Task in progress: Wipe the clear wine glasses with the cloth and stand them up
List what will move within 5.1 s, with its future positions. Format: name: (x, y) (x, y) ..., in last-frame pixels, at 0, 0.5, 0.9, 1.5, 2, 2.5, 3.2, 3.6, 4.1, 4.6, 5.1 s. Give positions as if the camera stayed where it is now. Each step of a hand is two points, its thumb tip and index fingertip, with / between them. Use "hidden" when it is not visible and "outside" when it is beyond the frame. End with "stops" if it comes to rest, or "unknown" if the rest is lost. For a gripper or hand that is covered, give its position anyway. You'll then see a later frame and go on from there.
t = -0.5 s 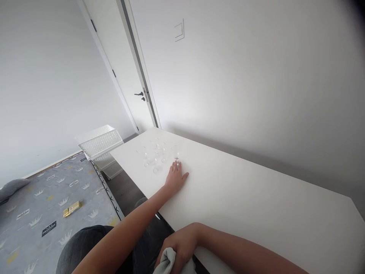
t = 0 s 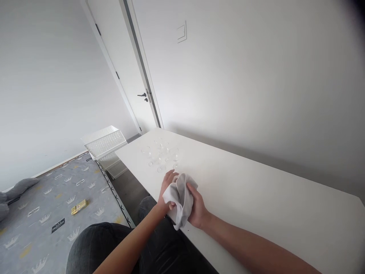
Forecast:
white cloth: (180, 199) (171, 205) (157, 218) (173, 208) (182, 192) (184, 187) (185, 196) (178, 193) (180, 196) (187, 178) (178, 193)
clear wine glass: (158, 162) (158, 162) (158, 162) (158, 162) (156, 164) (167, 184) (173, 193) (173, 193) (175, 194) (162, 182) (169, 184)
left hand: (182, 182)/(181, 174) (161, 190)/(163, 191) (151, 188)/(156, 185) (152, 167)/(148, 167) (160, 162)/(155, 163) (170, 190)/(167, 177) (173, 202)/(171, 186) (172, 201)/(170, 186) (174, 201)/(171, 188) (161, 191)/(157, 184) (169, 191)/(166, 187)
right hand: (186, 183)/(173, 192) (180, 190)/(175, 188) (170, 203)/(172, 206) (177, 194)/(176, 194) (186, 184)/(183, 178) (183, 188)/(184, 189) (186, 200)/(180, 174) (184, 204)/(174, 182) (185, 203)/(176, 181) (191, 184)/(190, 174) (186, 183)/(173, 182)

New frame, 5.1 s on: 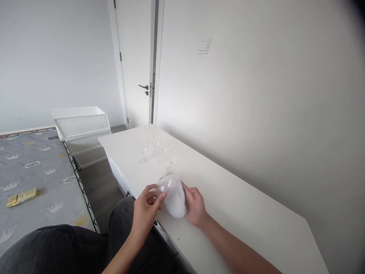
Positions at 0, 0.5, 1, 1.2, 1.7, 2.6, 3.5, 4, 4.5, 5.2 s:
white cloth: (175, 197) (175, 198) (176, 199) (181, 192) (185, 185) (195, 183) (196, 184) (197, 186) (216, 183) (213, 178)
clear wine glass: (164, 186) (160, 188) (174, 192) (182, 186) (182, 186) (193, 185) (193, 186) (196, 186) (212, 183) (211, 176)
left hand: (165, 194)/(160, 189) (157, 191)/(156, 191) (170, 194)/(172, 198) (176, 188)/(177, 194) (179, 181)/(176, 192) (190, 178)/(187, 186) (190, 180)/(189, 188) (195, 182)/(192, 189) (207, 180)/(204, 184) (208, 169)/(208, 174)
right hand: (185, 188)/(170, 184) (182, 189)/(172, 187) (176, 206)/(176, 185) (182, 195)/(183, 181) (186, 184)/(186, 178) (197, 180)/(196, 178) (200, 184)/(199, 177) (198, 188)/(201, 176) (219, 179)/(215, 177) (214, 178)/(213, 175)

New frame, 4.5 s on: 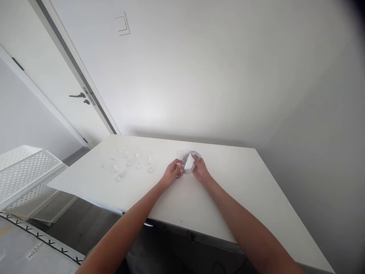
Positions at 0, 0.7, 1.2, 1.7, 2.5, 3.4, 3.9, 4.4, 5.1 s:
white cloth: (190, 161) (188, 158) (187, 160) (186, 159) (183, 169) (196, 158) (200, 162) (193, 175) (200, 170)
clear wine glass: (188, 163) (186, 158) (185, 160) (185, 158) (180, 156) (178, 155) (180, 156) (187, 159) (210, 156)
left hand: (182, 163)/(182, 167) (180, 153)/(183, 157) (182, 157)/(185, 165) (186, 161)/(183, 157) (177, 154)/(183, 152) (179, 156)/(178, 148) (180, 157)/(179, 146) (188, 163)/(187, 149) (179, 151)/(175, 163)
right hand: (190, 157)/(188, 156) (188, 158)/(188, 155) (188, 161)/(188, 152) (185, 160)/(184, 156) (185, 162)/(184, 164) (199, 155)/(194, 156) (194, 163)/(193, 164) (192, 177)/(187, 171) (206, 173)/(204, 173)

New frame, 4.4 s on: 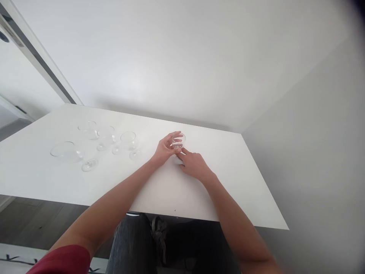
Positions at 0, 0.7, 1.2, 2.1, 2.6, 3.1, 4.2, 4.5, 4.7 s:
white cloth: (184, 161) (191, 155) (144, 154) (164, 152) (168, 144) (164, 142) (173, 135) stops
clear wine glass: (131, 144) (131, 144) (131, 144) (157, 136) (155, 136) (155, 131) (147, 129) (154, 130) (157, 132)
clear wine glass: (179, 143) (203, 141) stops
left hand: (182, 148)/(181, 132) (169, 134)/(164, 147) unknown
right hand: (183, 163)/(176, 156) (197, 159)/(195, 158) (145, 159)/(137, 139) (163, 150)/(159, 146) (177, 138)/(176, 136) (171, 140)/(173, 136) (178, 139)/(185, 136) (172, 140)/(180, 135) (166, 146)/(173, 129)

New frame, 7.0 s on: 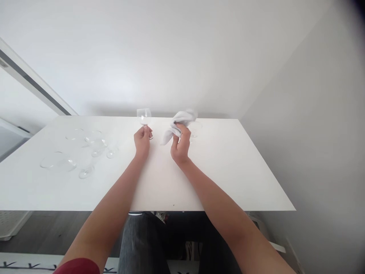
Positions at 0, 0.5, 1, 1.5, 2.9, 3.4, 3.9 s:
white cloth: (179, 125) (164, 134) (169, 135) (166, 136) (158, 146) (154, 152) (153, 151)
clear wine glass: (145, 121) (160, 135) (166, 138) (166, 137) (156, 138) (154, 138) (151, 136)
left hand: (150, 127)/(154, 135) (161, 139)/(157, 147) (166, 142)/(160, 151) (165, 146)/(161, 146) (148, 131)/(160, 125) (152, 132)/(157, 125) (148, 132)/(154, 126)
right hand: (175, 133)/(174, 124) (167, 133)/(165, 127) (172, 129)/(171, 128) (165, 133)/(163, 130) (163, 134)/(157, 139) (151, 147)/(152, 144) (148, 149)/(152, 144)

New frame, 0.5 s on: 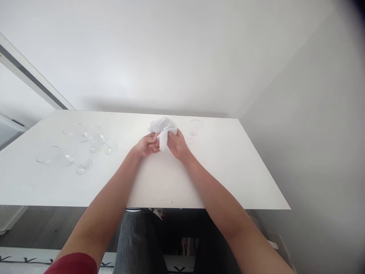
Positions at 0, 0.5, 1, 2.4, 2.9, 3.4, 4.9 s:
white cloth: (164, 131) (169, 132) (166, 133) (158, 143) (154, 149) (153, 148) (158, 140)
clear wine glass: (160, 132) (166, 135) (166, 135) (156, 135) (154, 135) (150, 133) (143, 128)
left hand: (161, 136)/(156, 144) (166, 139)/(160, 148) (165, 143)/(161, 143) (148, 127)/(160, 122) (152, 129)/(157, 122) (148, 129)/(154, 123) (142, 131)/(144, 119)
right hand: (167, 130)/(165, 124) (172, 126)/(171, 125) (165, 130)/(163, 127) (163, 131)/(157, 136) (151, 144)/(151, 140) (147, 146)/(151, 141) (159, 133)/(157, 136)

